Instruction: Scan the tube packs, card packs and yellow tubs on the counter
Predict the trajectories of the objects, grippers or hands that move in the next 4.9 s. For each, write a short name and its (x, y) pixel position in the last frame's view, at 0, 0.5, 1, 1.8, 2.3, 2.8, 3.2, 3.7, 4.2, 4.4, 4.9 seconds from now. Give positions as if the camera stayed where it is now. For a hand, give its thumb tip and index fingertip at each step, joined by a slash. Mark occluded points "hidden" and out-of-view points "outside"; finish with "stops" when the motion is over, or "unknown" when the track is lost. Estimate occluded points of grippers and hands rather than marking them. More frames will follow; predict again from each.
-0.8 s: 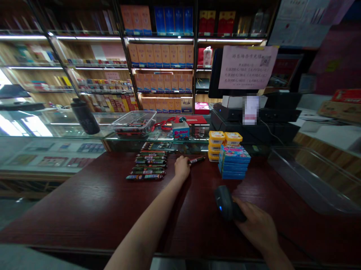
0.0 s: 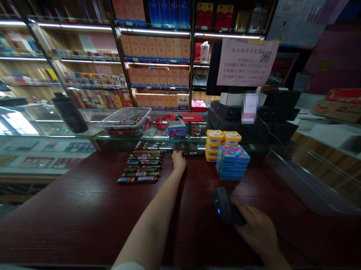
black barcode scanner: (226, 208) (227, 209) (228, 210) (226, 209) (212, 207) (207, 204) (213, 205) (221, 204) stops
red and green tube pack: (137, 179) (137, 179) (136, 185) (181, 167) (184, 173) (184, 174) (183, 173) (194, 169) (202, 163) stops
left hand: (183, 158)/(184, 152) (170, 169)/(173, 165) (126, 187)/(130, 182) (175, 178)/(177, 171) (175, 182)/(177, 177) (175, 182)/(176, 178) (174, 182)/(175, 178) (184, 175)/(186, 171) (190, 165)/(191, 161) (187, 167)/(188, 163) (138, 177)/(144, 173)
right hand: (236, 214)/(231, 201) (237, 218)/(232, 204) (238, 218)/(233, 205) (237, 217)/(231, 204) (211, 223)/(212, 211) (201, 220)/(204, 213) (220, 217)/(217, 203) (233, 213)/(226, 199) (233, 213)/(227, 200) (233, 214)/(227, 200) (232, 216)/(227, 202)

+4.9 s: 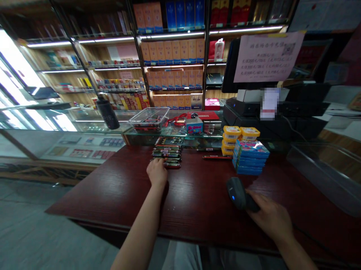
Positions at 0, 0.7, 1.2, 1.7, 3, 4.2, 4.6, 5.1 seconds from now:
black barcode scanner: (240, 195) (239, 194) (223, 192) (223, 191) (236, 197) (238, 199) (239, 198) (231, 192)
red and green tube pack: (166, 165) (192, 165) (195, 166) (196, 167) (216, 159) stops
red and green tube pack: hidden (165, 161) (165, 161) (165, 161) (165, 161) (165, 164) (174, 162) (192, 164)
left hand: (163, 165)/(167, 162) (185, 168)/(187, 166) (190, 172)/(192, 168) (190, 172)/(191, 168) (207, 162)/(205, 154) (158, 166)/(162, 162) (166, 167)/(171, 163) (186, 171)/(188, 167)
right hand: (249, 204)/(244, 192) (249, 203)/(244, 190) (222, 206)/(222, 196) (220, 204)/(220, 196) (250, 204)/(241, 191) (250, 206)/(243, 194) (249, 205)/(243, 193) (232, 205)/(232, 195)

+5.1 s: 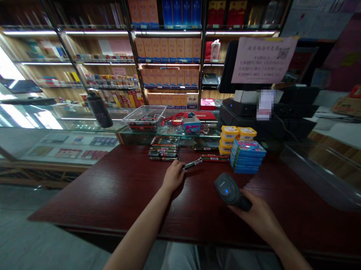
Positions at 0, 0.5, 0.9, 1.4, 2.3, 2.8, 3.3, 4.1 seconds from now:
red and green tube pack: (191, 164) (191, 165) (191, 164) (196, 165) (214, 161) stops
red and green tube pack: (164, 158) (164, 158) (164, 158) (164, 158) (164, 158) (164, 158) (165, 157) (196, 162)
left hand: (184, 171)/(187, 167) (186, 171)/(187, 167) (185, 170)/(188, 167) (189, 169)/(192, 165) (202, 162)/(202, 160) (177, 161)/(180, 157) (157, 158)/(161, 153) (189, 169)/(190, 167)
right hand: (232, 204)/(232, 194) (221, 198)/(224, 194) (231, 201)/(229, 192) (243, 202)/(236, 190) (244, 202)/(237, 190) (245, 204)/(237, 191) stops

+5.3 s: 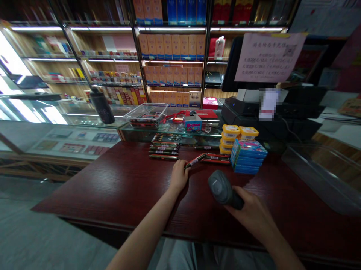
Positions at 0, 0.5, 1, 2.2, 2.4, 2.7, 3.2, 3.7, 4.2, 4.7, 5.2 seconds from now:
black barcode scanner: (223, 189) (227, 194) (227, 194) (227, 194) (227, 193) (227, 194) (227, 193) (228, 195) (228, 194) (228, 193) (224, 184)
red and green tube pack: (195, 161) (197, 160) (207, 149) (211, 147) (212, 147) (211, 148) (210, 148) stops
red and green tube pack: (164, 157) (164, 157) (164, 157) (164, 157) (164, 157) (164, 157) (164, 157) (164, 157) (166, 159) (189, 158) (193, 163)
left hand: (189, 168)/(190, 167) (188, 165)/(191, 162) (198, 150)/(199, 148) (203, 147)/(205, 145) (204, 147)/(206, 145) (205, 148)/(205, 146) (198, 144)/(198, 142) (172, 152)/(172, 148) (160, 162)/(162, 160) (183, 164)/(186, 160) (186, 167)/(189, 163)
right hand: (227, 201)/(226, 192) (238, 201)/(232, 189) (237, 201)/(232, 189) (238, 201)/(232, 188) (238, 200)/(232, 188) (238, 200)/(232, 188) (238, 201)/(232, 188) (239, 201)/(233, 190) (238, 201)/(233, 190) (236, 201)/(231, 190) (220, 194)/(223, 189)

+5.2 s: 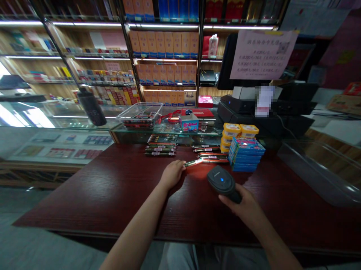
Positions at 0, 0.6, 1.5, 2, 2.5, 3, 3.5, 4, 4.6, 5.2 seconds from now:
black barcode scanner: (224, 184) (225, 190) (225, 191) (225, 192) (226, 192) (225, 192) (226, 192) (220, 188) (222, 189) (227, 191)
red and green tube pack: (191, 164) (191, 163) (208, 150) (209, 152) (209, 152) (209, 152) hidden hidden hidden hidden
red and green tube pack: (160, 151) (160, 151) (160, 151) (160, 151) (162, 151) (163, 145) (192, 159) (193, 160) (192, 160) (208, 156)
left hand: (185, 168)/(187, 164) (184, 167)/(186, 163) (199, 151)/(199, 146) (196, 153)/(197, 148) (153, 153)/(156, 148) (156, 150)/(158, 148) (184, 168)/(186, 164) (185, 170)/(187, 165) (185, 169)/(187, 164) (196, 160)/(200, 156)
right hand: (221, 195)/(223, 189) (234, 199)/(229, 190) (235, 198)/(230, 188) (236, 197)/(231, 188) (236, 199)/(231, 189) (236, 199)/(231, 189) (236, 199)/(231, 188) (219, 201)/(218, 191) (231, 198)/(226, 189) (237, 198)/(232, 188)

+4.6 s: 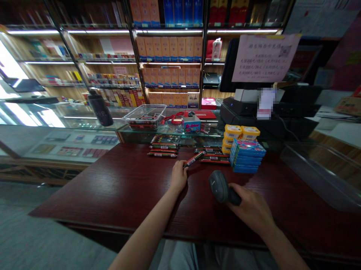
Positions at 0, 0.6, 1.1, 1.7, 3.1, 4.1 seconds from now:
red and green tube pack: (215, 162) (215, 162) (215, 162) (216, 164) (216, 177) (216, 177)
red and green tube pack: (193, 160) (209, 156) (214, 155) stops
red and green tube pack: (162, 154) (162, 154) (162, 154) (162, 154) (187, 157) (189, 159)
left hand: (186, 168)/(188, 164) (198, 160)/(201, 156) (208, 163)/(204, 150) (201, 162)/(198, 150) (180, 166)/(182, 162) (182, 167)/(184, 164)
right hand: (230, 198)/(226, 188) (236, 198)/(232, 188) (237, 198)/(232, 188) (239, 199)/(233, 189) (232, 201)/(229, 191) (218, 206)/(217, 195)

